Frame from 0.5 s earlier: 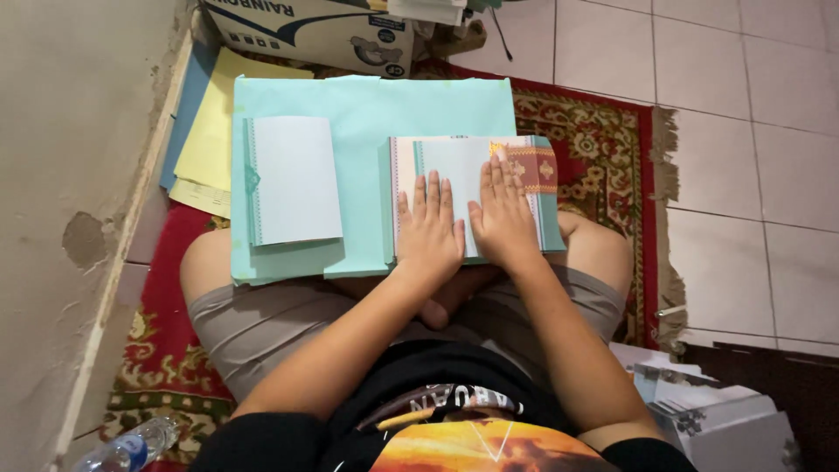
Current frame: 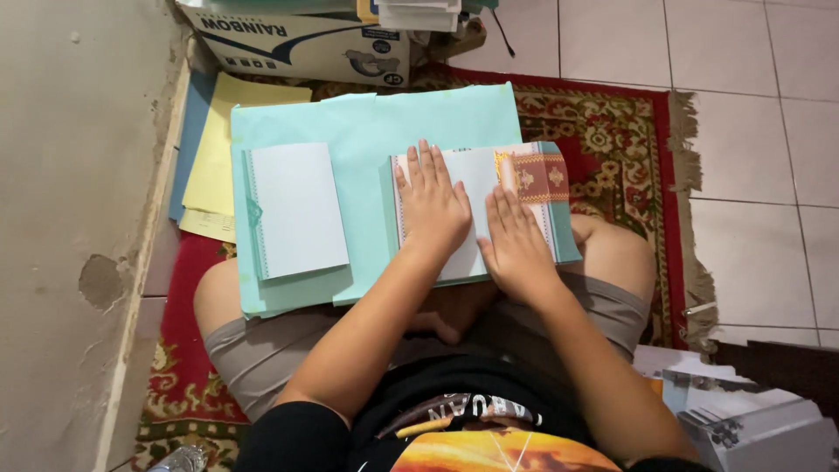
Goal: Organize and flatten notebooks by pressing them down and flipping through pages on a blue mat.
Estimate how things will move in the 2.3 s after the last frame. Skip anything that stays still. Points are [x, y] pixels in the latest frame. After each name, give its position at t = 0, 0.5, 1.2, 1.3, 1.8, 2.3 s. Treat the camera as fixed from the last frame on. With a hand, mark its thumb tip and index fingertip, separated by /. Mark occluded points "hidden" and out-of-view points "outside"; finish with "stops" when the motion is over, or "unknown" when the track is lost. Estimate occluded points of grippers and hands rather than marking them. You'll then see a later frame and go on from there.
left hand: [461, 185]/[435, 151] [459, 186]/[432, 151] [456, 182]/[430, 148] [456, 183]/[431, 149] [468, 248]/[456, 209] [455, 192]/[432, 157]
right hand: [479, 240]/[488, 198] [474, 228]/[487, 187] [465, 187]/[478, 150] [469, 207]/[483, 168] [472, 226]/[485, 183] [473, 217]/[486, 178]

